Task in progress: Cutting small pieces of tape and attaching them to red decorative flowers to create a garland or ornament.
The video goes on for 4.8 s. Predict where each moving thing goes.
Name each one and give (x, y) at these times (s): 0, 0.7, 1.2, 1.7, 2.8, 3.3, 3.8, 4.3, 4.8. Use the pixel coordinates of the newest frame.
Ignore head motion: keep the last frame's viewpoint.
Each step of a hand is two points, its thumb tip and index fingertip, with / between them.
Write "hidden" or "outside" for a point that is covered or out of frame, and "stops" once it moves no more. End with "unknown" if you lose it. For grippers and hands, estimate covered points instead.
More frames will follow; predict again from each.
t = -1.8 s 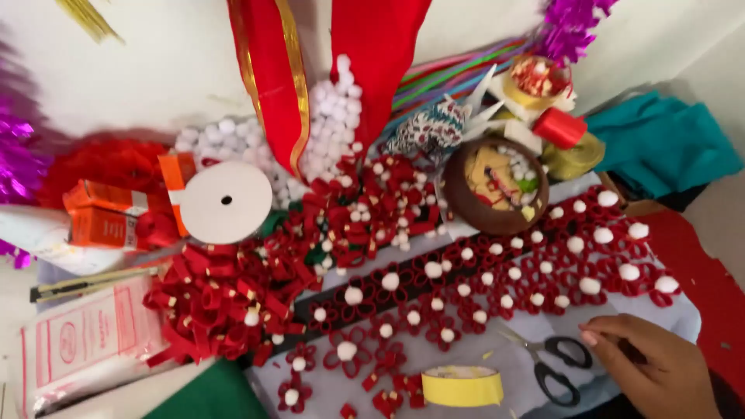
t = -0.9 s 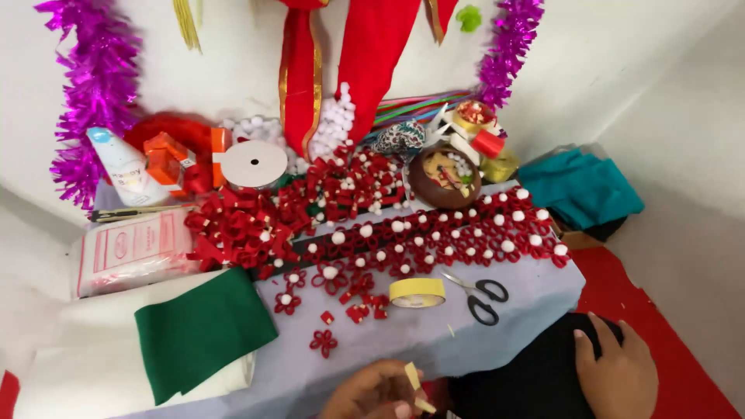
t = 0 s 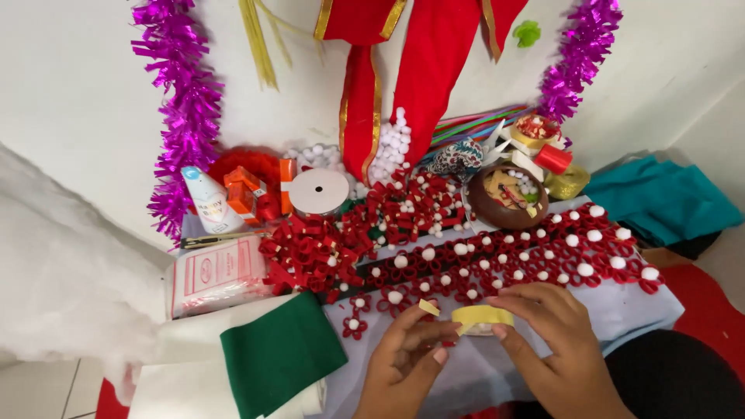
short strip of yellow tape: (428, 307) (437, 319) (434, 312) (419, 300) (443, 320) (445, 320) (431, 309) (419, 304) (415, 304)
tiny piece of yellow tape: (462, 329) (461, 335) (459, 330) (455, 330) (473, 361) (475, 362) (457, 353) (449, 335) (442, 332)
left hand: (440, 359)/(425, 310) (448, 381)/(434, 320) (441, 364)/(432, 312) (433, 341)/(417, 301) (472, 373)/(445, 321) (468, 381)/(446, 320) (451, 365)/(434, 312) (442, 347)/(420, 305) (433, 341)/(417, 307)
right hand: (496, 335)/(491, 304) (470, 343)/(474, 329) (468, 332)/(468, 308) (467, 336)/(472, 309) (481, 365)/(485, 329) (492, 372)/(491, 335) (504, 360)/(496, 346) (478, 312)/(465, 305) (458, 327)/(448, 332)

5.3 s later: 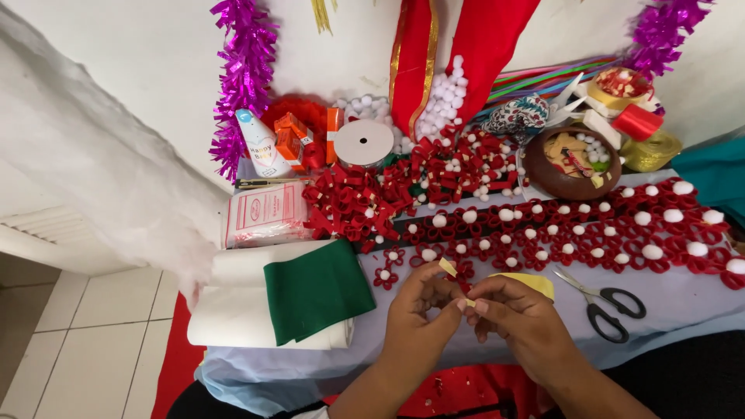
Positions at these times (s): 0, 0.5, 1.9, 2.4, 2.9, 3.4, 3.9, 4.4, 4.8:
tiny piece of yellow tape: (469, 303) (466, 303) (476, 305) (473, 299) (480, 308) (480, 309) (478, 307) (476, 306) (477, 315)
left hand: (459, 309)/(445, 266) (461, 306)/(449, 266) (468, 310)/(455, 262) (464, 306)/(446, 256) (474, 314)/(461, 265) (470, 313)/(460, 264) (471, 315)/(464, 266) (468, 312)/(454, 271) (471, 321)/(454, 270)
right hand: (483, 303)/(469, 298) (477, 306)/(468, 300) (489, 307)/(481, 276) (519, 290)/(510, 279) (489, 314)/(484, 308) (493, 313)/(484, 306) (488, 312)/(482, 306) (486, 309)/(480, 305) (487, 315)/(478, 304)

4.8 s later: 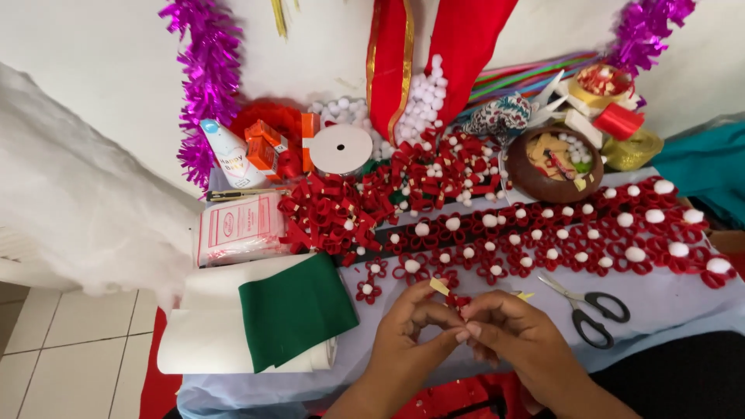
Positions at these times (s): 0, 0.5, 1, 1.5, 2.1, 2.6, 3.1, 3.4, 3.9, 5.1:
yellow tape roll: (517, 298) (505, 331) hidden hidden hidden hidden hidden hidden hidden hidden
short strip of yellow tape: (439, 286) (413, 276) (409, 269) (406, 266) (405, 259) (426, 270) (448, 276) (448, 279) (444, 278) (451, 281)
tiny piece of yellow tape: (467, 331) (440, 313) (432, 307) (424, 301) (422, 295) (448, 307) (461, 313) (457, 316) (456, 318) hidden
small white pom-pom: hidden hidden hidden hidden (481, 178) (490, 301) (478, 301) (471, 302) (470, 300) (483, 303)
left hand: (460, 339)/(440, 284) (432, 322)/(408, 274) (426, 314)/(409, 267) (418, 310)/(405, 265) (415, 303)/(404, 258) (438, 320)/(422, 269) (454, 323)/(444, 274) (453, 326)/(443, 279) (448, 328)/(439, 279) (451, 330)/(448, 283)
right hand: (477, 329)/(467, 317) (507, 311)/(495, 306) (496, 317)/(492, 310) (495, 204)/(493, 194) (484, 190)/(480, 180) (490, 313)/(487, 295) (483, 317)/(484, 299) (476, 318)/(476, 304) (479, 316)/(479, 299) (478, 313)/(477, 294)

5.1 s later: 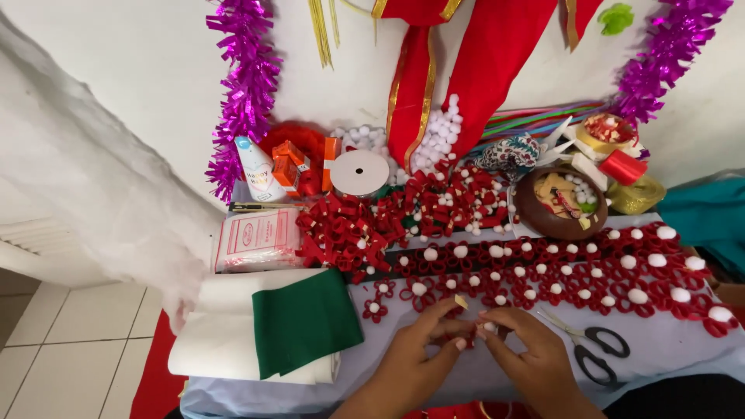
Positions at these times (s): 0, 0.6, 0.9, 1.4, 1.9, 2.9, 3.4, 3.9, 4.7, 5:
short strip of yellow tape: (461, 301) (423, 338) (442, 337) (447, 335) (451, 335) (427, 331) (389, 323) (402, 342) (404, 336) (404, 329)
tiny piece of yellow tape: hidden (505, 318) (487, 354) (475, 365) hidden hidden hidden hidden hidden hidden
small white pom-pom: (489, 327) (515, 324) (497, 363) (482, 367) (485, 373) (476, 348) (443, 343) (444, 349) (444, 358) (444, 358)
left hand: (459, 348)/(459, 303) (428, 373)/(422, 337) (465, 386)/(443, 335) (470, 381)/(447, 331) (474, 381)/(451, 333) (439, 369)/(424, 332) (393, 345)/(387, 322) (400, 356)/(402, 342) (404, 355)/(405, 338) (403, 348)/(404, 328)
right hand: (484, 336)/(483, 318) (525, 330)/(512, 309) (506, 361)/(494, 349) (489, 372)/(485, 343) (482, 380)/(483, 350) (480, 357)/(482, 326) (449, 353)/(446, 334) (435, 364)/(429, 353) (534, 322)/(530, 304) (614, 339)/(598, 321)

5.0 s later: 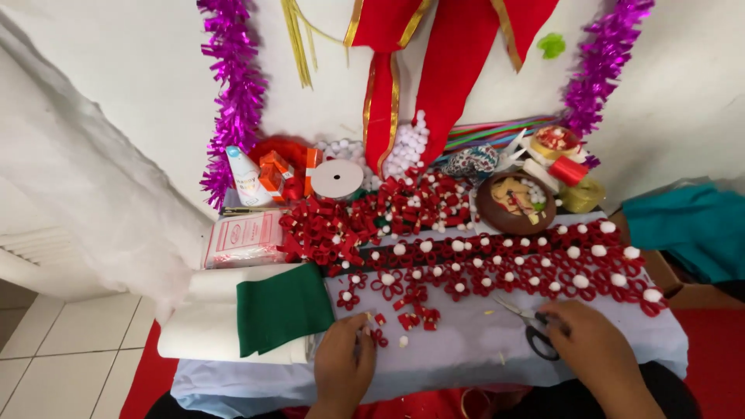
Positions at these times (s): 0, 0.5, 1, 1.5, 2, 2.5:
black-handled scissors: (536, 326) (531, 331) (533, 337) (525, 332) (523, 334) (529, 337)
short strip of yellow tape: (368, 318) (365, 317) (369, 317) (361, 319) (348, 326) (397, 339)
left hand: (368, 335)/(368, 317) (365, 334)/(363, 317) (366, 334)/(366, 316) (363, 336)/(361, 322) (353, 339)/(352, 329) (392, 352)/(399, 343)
right hand: (555, 328)/(543, 313) (550, 356)/(533, 320) (537, 357)/(526, 323) (531, 358)/(529, 328) stops

